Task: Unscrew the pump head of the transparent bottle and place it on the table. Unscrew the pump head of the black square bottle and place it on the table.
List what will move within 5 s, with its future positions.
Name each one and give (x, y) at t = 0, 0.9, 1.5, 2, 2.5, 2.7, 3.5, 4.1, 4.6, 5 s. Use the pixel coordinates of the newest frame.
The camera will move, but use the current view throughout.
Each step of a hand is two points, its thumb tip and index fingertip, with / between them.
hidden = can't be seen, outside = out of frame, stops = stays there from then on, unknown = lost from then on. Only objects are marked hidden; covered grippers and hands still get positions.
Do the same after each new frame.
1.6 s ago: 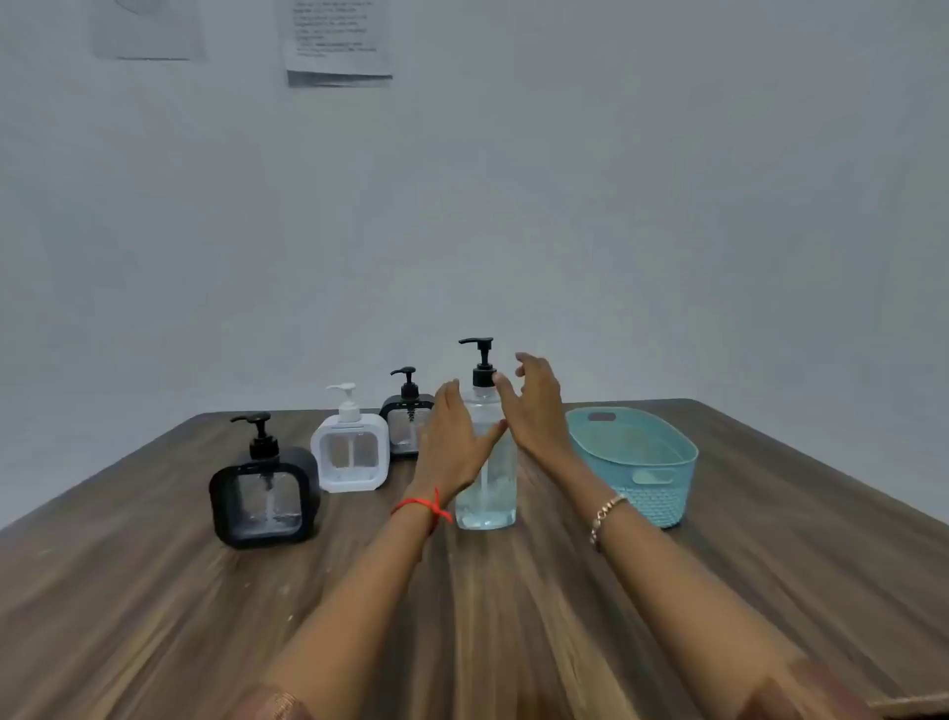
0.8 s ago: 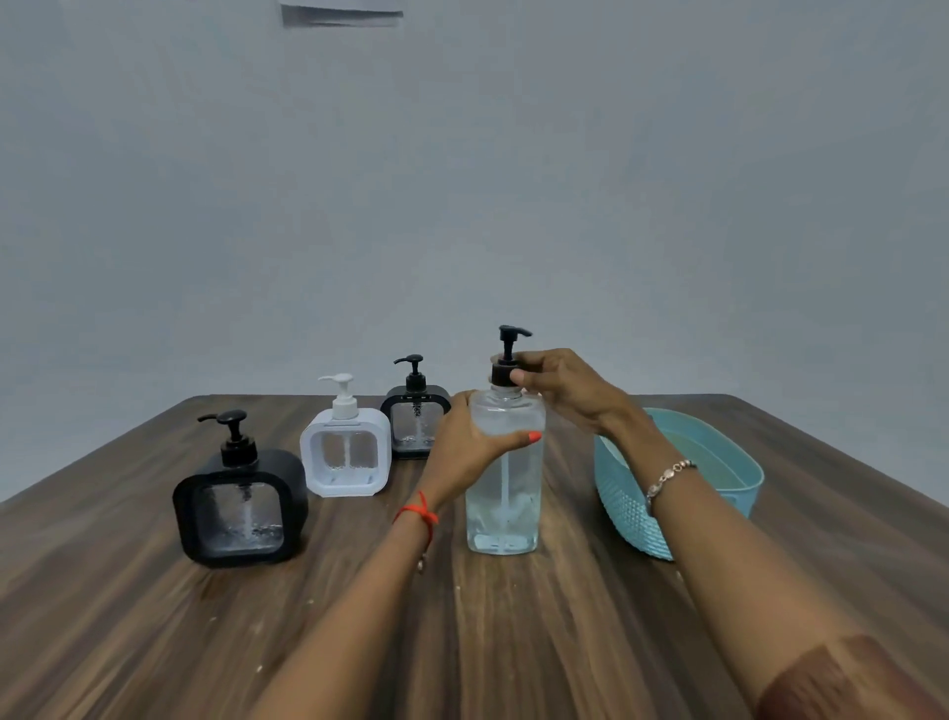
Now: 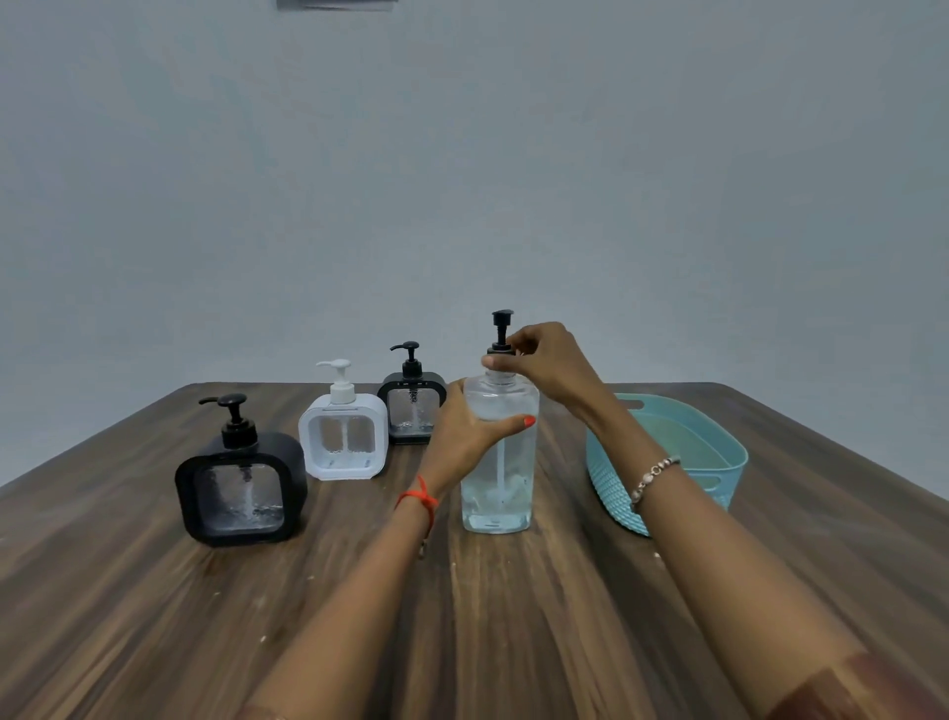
black pump head with long tube: (503, 353) (501, 353) (520, 269) (535, 219) (571, 166) (579, 159) (583, 545) (551, 488) stops
left hand: (532, 419)/(510, 385) (534, 417)/(494, 385) (530, 418)/(497, 383) (536, 418)/(501, 387) (534, 418)/(496, 383) (536, 418)/(497, 385) (529, 418)/(486, 383) (488, 425)/(443, 398) (275, 414)/(208, 381) (251, 465)/(198, 447)
right hand: (482, 360)/(498, 357) (470, 364)/(500, 372) (500, 279)/(510, 274) (513, 223)/(538, 229) (541, 168)/(568, 188) (549, 162)/(569, 178) (591, 562)/(557, 535) (575, 500)/(538, 486) (288, 459)/(309, 430) (250, 461)/(282, 422)

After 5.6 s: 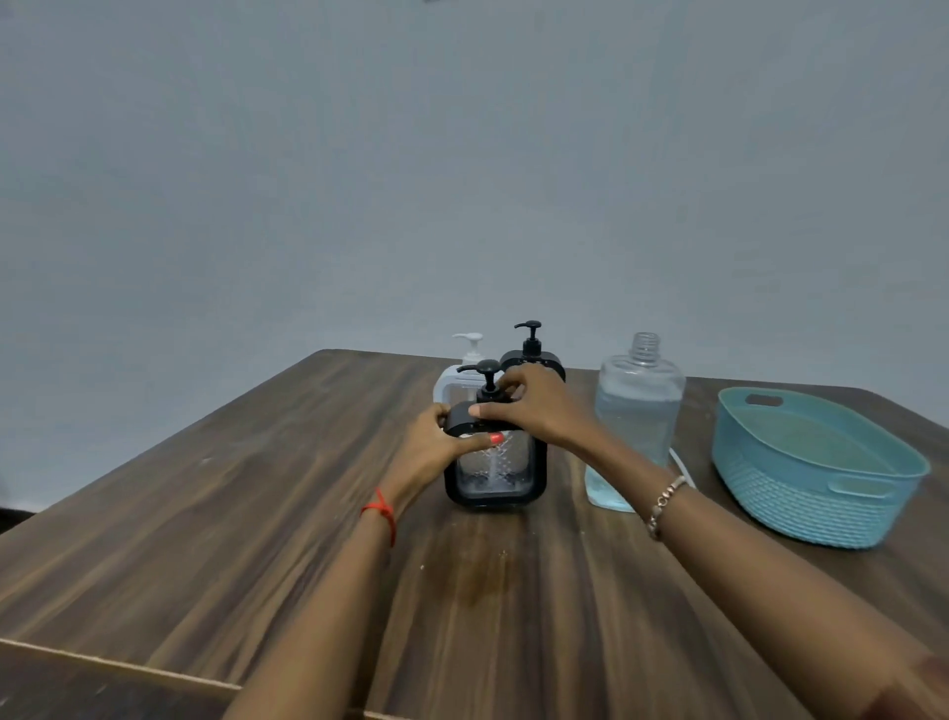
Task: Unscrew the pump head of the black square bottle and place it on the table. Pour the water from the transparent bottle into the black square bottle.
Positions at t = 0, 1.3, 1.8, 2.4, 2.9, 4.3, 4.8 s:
black square bottle: (495, 456) (526, 480) (526, 479) (529, 480) (529, 479) (523, 477) (527, 459)
black pump head with short tube: (492, 395) (529, 418) (528, 417) (537, 402) (573, 335) (580, 558) (584, 557)
left hand: (507, 441)/(474, 421) (533, 467)/(519, 432) (534, 466)/(517, 431) (538, 467)/(521, 430) (536, 463)/(514, 423) (526, 482)/(509, 437) (531, 462)/(509, 423)
right hand: (465, 408)/(483, 404) (532, 432)/(523, 406) (532, 433)/(526, 404) (538, 408)/(526, 390) (554, 330)/(558, 328) (562, 560)/(576, 527) (612, 434)/(617, 389)

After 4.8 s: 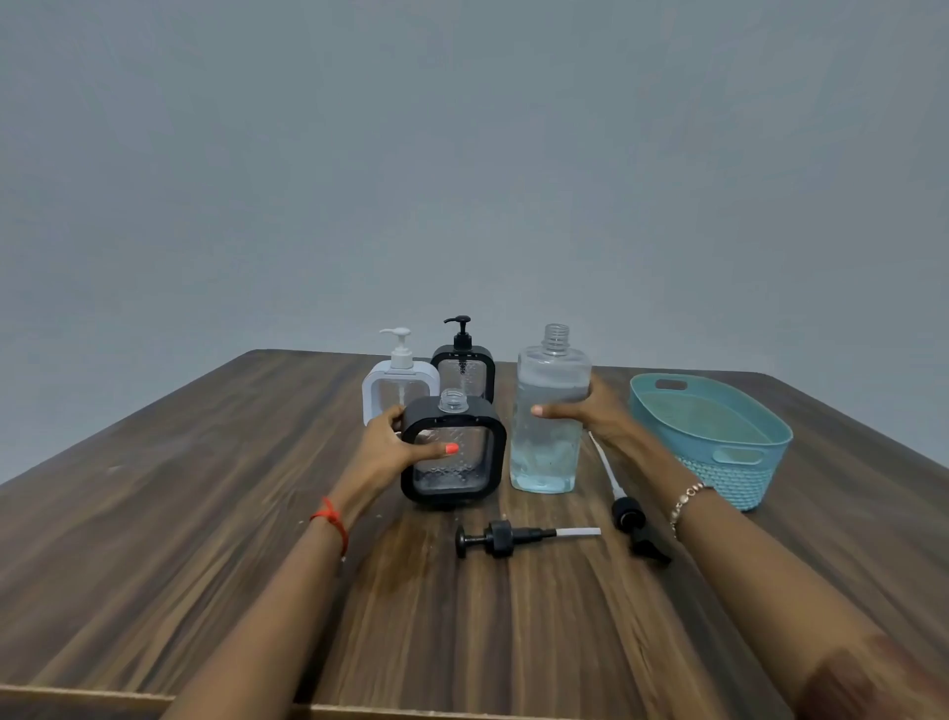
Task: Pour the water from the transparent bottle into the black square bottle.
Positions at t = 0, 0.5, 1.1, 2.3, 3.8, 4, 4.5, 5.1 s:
tall transparent bottle: (550, 416) (546, 417) (587, 374) (595, 388) stops
black square bottle: (452, 450) (443, 414) (464, 411) (480, 423) (480, 431) stops
left hand: (453, 452)/(433, 415) (461, 409)/(415, 384) (483, 404)/(435, 380) (499, 422)/(453, 397) (497, 431)/(449, 401) stops
right hand: (528, 422)/(536, 379) (517, 404)/(554, 367) (560, 382)/(566, 322) (584, 404)/(564, 347) (581, 410)/(561, 353) stops

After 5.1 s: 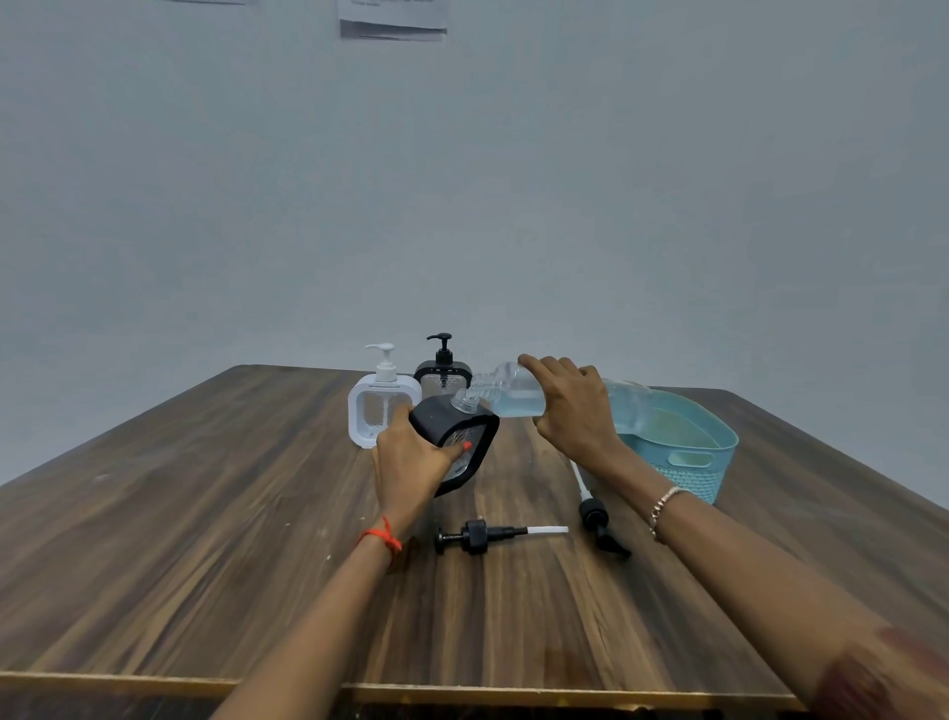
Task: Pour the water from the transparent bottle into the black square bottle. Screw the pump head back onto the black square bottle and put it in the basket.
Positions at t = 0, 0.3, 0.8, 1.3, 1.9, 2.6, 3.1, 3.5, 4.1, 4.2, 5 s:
tall transparent bottle: (558, 398) (557, 396) (553, 395) (549, 394) (544, 393) (541, 394) (528, 395) (503, 420) (518, 434) stops
black square bottle: (454, 441) (452, 443) (450, 442) (448, 443) (442, 446) (437, 450) (436, 453) (428, 451) (423, 457) (425, 456) (444, 450)
black pump head with short tube: (476, 536) (476, 536) (476, 536) (476, 536) (476, 536) (476, 536) (476, 536) (476, 536) (476, 536) (476, 536) (503, 274)
left hand: (471, 439)/(424, 412) (470, 438)/(425, 411) (470, 439)/(423, 410) (466, 439)/(419, 406) (460, 440)/(413, 406) (455, 441)/(406, 415) (455, 446)/(409, 418) (439, 450)/(403, 416) (428, 456)/(401, 421) (429, 457)/(402, 422) (447, 450)/(426, 411)
right hand: (551, 417)/(525, 366) (549, 417)/(525, 366) (547, 414)/(521, 362) (545, 414)/(517, 362) (539, 415)/(510, 363) (534, 416)/(506, 364) (506, 406)/(500, 349) (485, 418)/(504, 374) (513, 381)/(546, 342) (499, 410)/(505, 400) (491, 280)/(491, 268)

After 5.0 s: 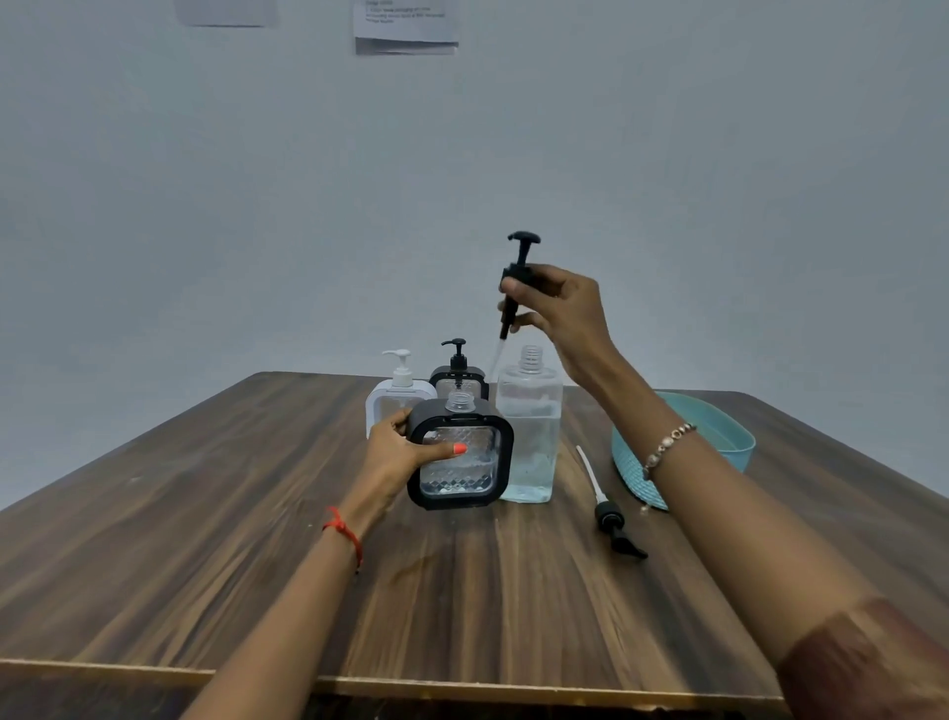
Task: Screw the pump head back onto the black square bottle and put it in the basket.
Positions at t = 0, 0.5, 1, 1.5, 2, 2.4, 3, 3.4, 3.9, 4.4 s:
black square bottle: (460, 453) (471, 449) (466, 445) (467, 449) (472, 450) (476, 448) (485, 450) (489, 454) (541, 460) (646, 408)
black pump head with short tube: (516, 281) (475, 371) (463, 379) (464, 384) (472, 383) (476, 381) (493, 385) (488, 386) (546, 389) (643, 341)
left hand: (463, 453)/(442, 415) (475, 446)/(452, 409) (470, 438)/(448, 407) (472, 444)/(452, 410) (476, 444)/(457, 412) (478, 443)/(458, 412) (497, 444)/(465, 415) (499, 447)/(471, 418) (547, 456)/(525, 421) (650, 402)/(623, 373)
right hand: (504, 287)/(504, 275) (454, 383)/(471, 364) (494, 357)/(487, 376) (478, 384)/(476, 363) (468, 390)/(461, 374) (463, 393)/(460, 380) (468, 386)/(504, 408) (472, 389)/(485, 382) (534, 349)/(529, 350) (678, 394)/(666, 350)

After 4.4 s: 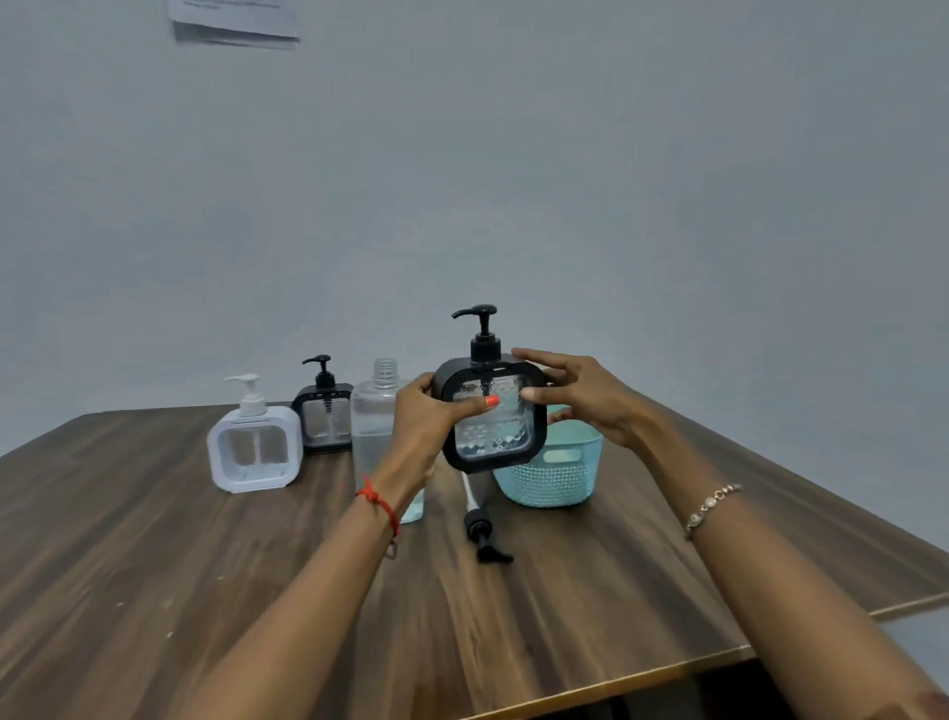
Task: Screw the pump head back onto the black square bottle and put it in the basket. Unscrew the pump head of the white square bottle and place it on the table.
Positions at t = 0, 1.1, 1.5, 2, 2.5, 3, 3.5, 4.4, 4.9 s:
black square bottle: (491, 414) (526, 414) (525, 418) stops
black pump head with short tube: (485, 346) (529, 376) (523, 383) stops
white square bottle: (255, 448) (255, 448) (255, 448) (255, 448) (255, 448) (255, 448) (257, 449) (259, 465) (270, 491)
left hand: (495, 407)/(470, 380) (524, 406)/(509, 398) (523, 411)/(501, 398) (514, 411)/(502, 414) (521, 386)/(506, 380) (354, 346)/(346, 304) (251, 437)/(251, 428) (249, 452)/(231, 431) (226, 480)/(249, 448)
right hand: (520, 396)/(509, 353) (547, 404)/(544, 378) (545, 405)/(540, 381) (545, 408)/(541, 384) (534, 384)/(532, 352) (378, 356)/(389, 315) (267, 435)/(278, 409) (217, 421)/(245, 427) (247, 429)/(222, 407)

